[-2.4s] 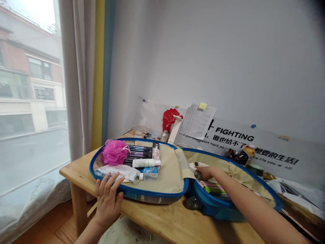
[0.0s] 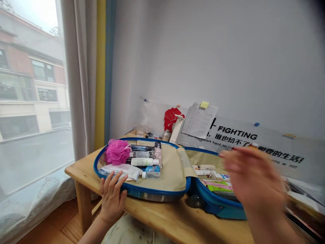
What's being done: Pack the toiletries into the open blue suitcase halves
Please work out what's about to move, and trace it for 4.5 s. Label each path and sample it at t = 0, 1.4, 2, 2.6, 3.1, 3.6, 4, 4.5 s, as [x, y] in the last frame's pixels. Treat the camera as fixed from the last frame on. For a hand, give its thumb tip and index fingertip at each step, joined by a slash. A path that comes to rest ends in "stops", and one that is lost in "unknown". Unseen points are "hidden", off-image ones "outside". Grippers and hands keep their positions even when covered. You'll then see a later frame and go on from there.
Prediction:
short white tube: [202, 172] [203, 147] [144, 144] [139, 148] stops
cream tube with black cap: [206, 167] [206, 167] [206, 167] [206, 167] [202, 168] [199, 169] [207, 149] [147, 139]
right hand: [210, 170]/[199, 162] [200, 154]/[199, 151] [147, 147]/[149, 142] [184, 145]/[185, 143] [196, 169]/[196, 165] [195, 169]/[195, 167] [205, 146]/[208, 145] [153, 135]/[154, 136]

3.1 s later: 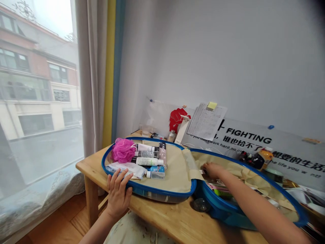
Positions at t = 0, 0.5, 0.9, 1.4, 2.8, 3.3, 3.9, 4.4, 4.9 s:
cream tube with black cap: [208, 171] [206, 172] [214, 152] [152, 139] [151, 143] stops
slim pale pink cosmetic stick: hidden hidden hidden hidden hidden [197, 146] [164, 159] stops
right hand: [202, 172]/[202, 168] [201, 172]/[201, 170] [212, 149]/[215, 147] [159, 136]/[159, 136] [196, 173]/[197, 170] [199, 152]/[198, 150] [170, 160]/[168, 156] [204, 163]/[205, 162] unknown

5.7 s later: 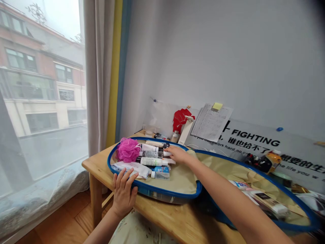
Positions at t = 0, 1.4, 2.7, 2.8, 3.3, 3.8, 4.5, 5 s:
small white cosmetic stick: [167, 154] [171, 165] stops

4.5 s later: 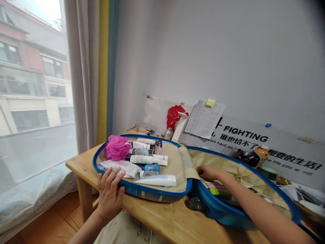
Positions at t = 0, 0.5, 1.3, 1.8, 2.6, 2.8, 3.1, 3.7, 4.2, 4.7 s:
small reddish lipstick: hidden [198, 169] [165, 164] [164, 168] [164, 168] [164, 168] [164, 168] hidden hidden hidden
pink toothbrush packet: [213, 186] [213, 186] [213, 186] [213, 186] [216, 187] [208, 180] [202, 157] [150, 174] [154, 174] [154, 174]
green toothbrush packet: [218, 192] [218, 192] [218, 192] [218, 192] [218, 192] [218, 192] [218, 192] [218, 192] [218, 192] [225, 199]
right hand: [196, 176]/[196, 174] [190, 168]/[192, 168] [167, 168]/[165, 167] [193, 155]/[192, 156] [216, 190]/[210, 185] [212, 185]/[208, 182] [202, 159]/[198, 155] [162, 171]/[155, 167] [220, 189]/[213, 182] [232, 202]/[225, 195]

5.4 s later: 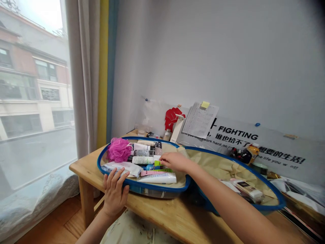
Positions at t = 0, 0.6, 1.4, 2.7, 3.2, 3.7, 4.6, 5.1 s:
green toothbrush packet: [158, 164] [152, 167] stops
thin pink toothbrush: hidden hidden [215, 177] [159, 169] stops
cotton swab pack with black label: [248, 190] [248, 190] [248, 190] [248, 190] [245, 187] [238, 173] [158, 149] [160, 149]
right hand: [160, 163]/[159, 164] [206, 169]/[204, 168] [212, 179]/[214, 179] [172, 161]/[172, 162] [231, 178]/[232, 174] [229, 174]/[230, 167] [160, 148]/[162, 145] [203, 153]/[204, 151]

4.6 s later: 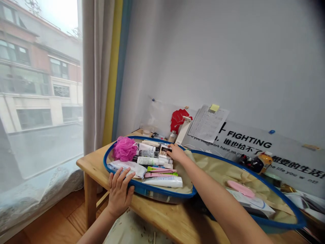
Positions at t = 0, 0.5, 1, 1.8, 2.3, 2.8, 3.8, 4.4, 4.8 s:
pink oval sponge: [240, 188] [240, 188] [233, 181] [133, 164] [135, 171] stops
long white carton: [243, 201] [243, 201] [243, 201] [243, 201] [243, 201] [243, 201] [224, 177] [146, 158] [135, 164]
right hand: [165, 150]/[167, 146] [210, 158]/[211, 156] [227, 173]/[229, 172] [142, 164]/[136, 160] [159, 165]/[149, 154] [250, 195]/[232, 182] [237, 185]/[223, 172] [154, 161]/[152, 152] [143, 163]/[139, 157]

